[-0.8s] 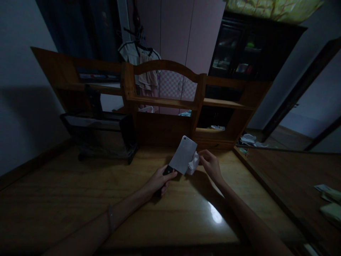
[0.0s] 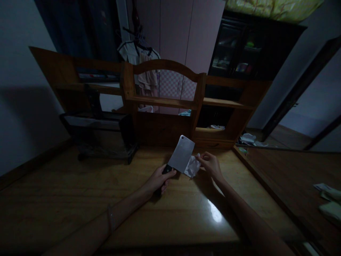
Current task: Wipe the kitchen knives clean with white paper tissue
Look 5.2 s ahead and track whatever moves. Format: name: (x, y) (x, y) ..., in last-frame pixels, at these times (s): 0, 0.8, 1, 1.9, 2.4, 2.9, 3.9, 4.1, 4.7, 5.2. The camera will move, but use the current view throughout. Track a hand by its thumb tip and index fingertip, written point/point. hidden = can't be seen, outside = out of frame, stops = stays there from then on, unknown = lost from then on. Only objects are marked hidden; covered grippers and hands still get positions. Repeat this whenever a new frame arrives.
steel cleaver with black handle: (180, 158) (179, 158) (179, 158) (176, 156) (176, 156) (174, 155) (174, 156) (174, 156) (175, 156) (172, 156)
right hand: (198, 156)/(200, 160) (200, 161)/(203, 165) (201, 159)/(203, 163) (201, 165)/(198, 164) (197, 164)/(195, 161) (194, 161)/(191, 160) (199, 160)/(200, 156) (196, 166)/(198, 161) (198, 160)/(199, 162) (192, 160)/(195, 161)

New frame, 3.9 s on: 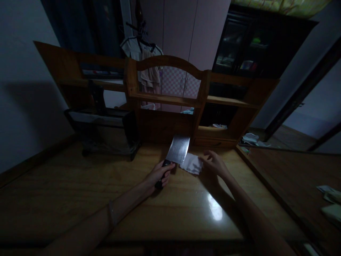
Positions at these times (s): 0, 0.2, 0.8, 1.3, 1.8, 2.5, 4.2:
white paper tissue: (192, 164) (192, 164) (192, 165) (192, 163) (189, 162) (189, 165) (198, 161)
right hand: (201, 158)/(203, 155) (198, 164)/(200, 160) (200, 159)/(201, 160) (194, 158)/(197, 159) (186, 149)/(185, 151) (193, 164)/(197, 165) (205, 155)/(207, 153)

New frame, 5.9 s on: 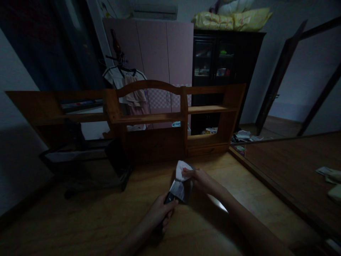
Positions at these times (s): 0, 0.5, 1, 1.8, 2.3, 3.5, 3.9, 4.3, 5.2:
white paper tissue: (183, 171) (186, 165) (177, 180) (182, 168) (174, 188) (170, 185) (177, 192) (196, 172) (179, 194)
right hand: (192, 179)/(181, 176) (192, 172)/(183, 164) (187, 188)/(175, 182) (187, 178)/(178, 170) (185, 189)/(179, 196) (178, 195)/(169, 189) (189, 196)/(183, 203) (201, 166)/(194, 168) (192, 197)/(184, 201)

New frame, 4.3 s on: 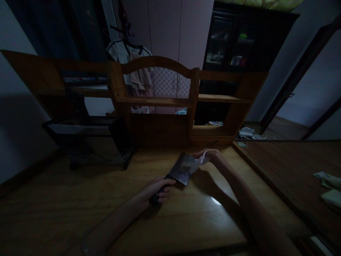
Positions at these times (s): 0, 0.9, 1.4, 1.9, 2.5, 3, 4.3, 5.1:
white paper tissue: (199, 161) (181, 179) (185, 163) (183, 180) (191, 153) (179, 168) (186, 157) (175, 164)
right hand: (205, 155)/(197, 156) (194, 183)/(186, 185) (194, 167)/(187, 162) (197, 180)/(191, 187) (197, 157)/(191, 153) (189, 173)/(180, 173) (189, 166)/(181, 161) (181, 173)/(171, 168)

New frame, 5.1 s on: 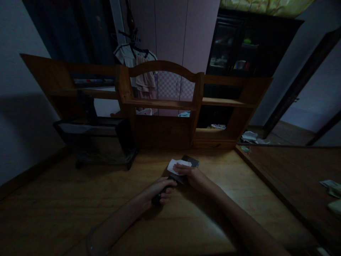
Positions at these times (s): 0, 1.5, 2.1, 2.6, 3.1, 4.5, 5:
steel cleaver with black handle: (183, 172) (182, 165) (182, 161) (183, 169) stops
white paper tissue: (178, 166) (194, 150) (177, 163) (192, 152) (196, 151) (197, 152) (181, 159)
right hand: (184, 176)/(174, 170) (201, 161)/(192, 152) (187, 175)/(173, 167) (201, 164)/(190, 153) (203, 161)/(195, 150) (203, 161)/(197, 151) (192, 172)/(179, 160)

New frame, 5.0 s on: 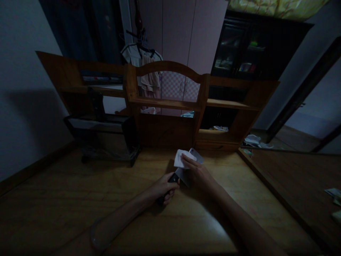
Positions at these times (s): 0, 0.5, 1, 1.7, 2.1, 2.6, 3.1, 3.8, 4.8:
white paper tissue: (183, 159) (192, 152) (195, 151) (185, 158) (181, 163) (179, 165) (178, 167) (176, 167) (180, 171)
right hand: (194, 172)/(181, 159) (201, 164)/(191, 151) (204, 164)/(196, 150) (196, 171)/(183, 158) (193, 174)/(179, 164) (192, 175)/(178, 167) (189, 176)/(175, 170) (187, 177)/(173, 171) (194, 178)/(181, 176)

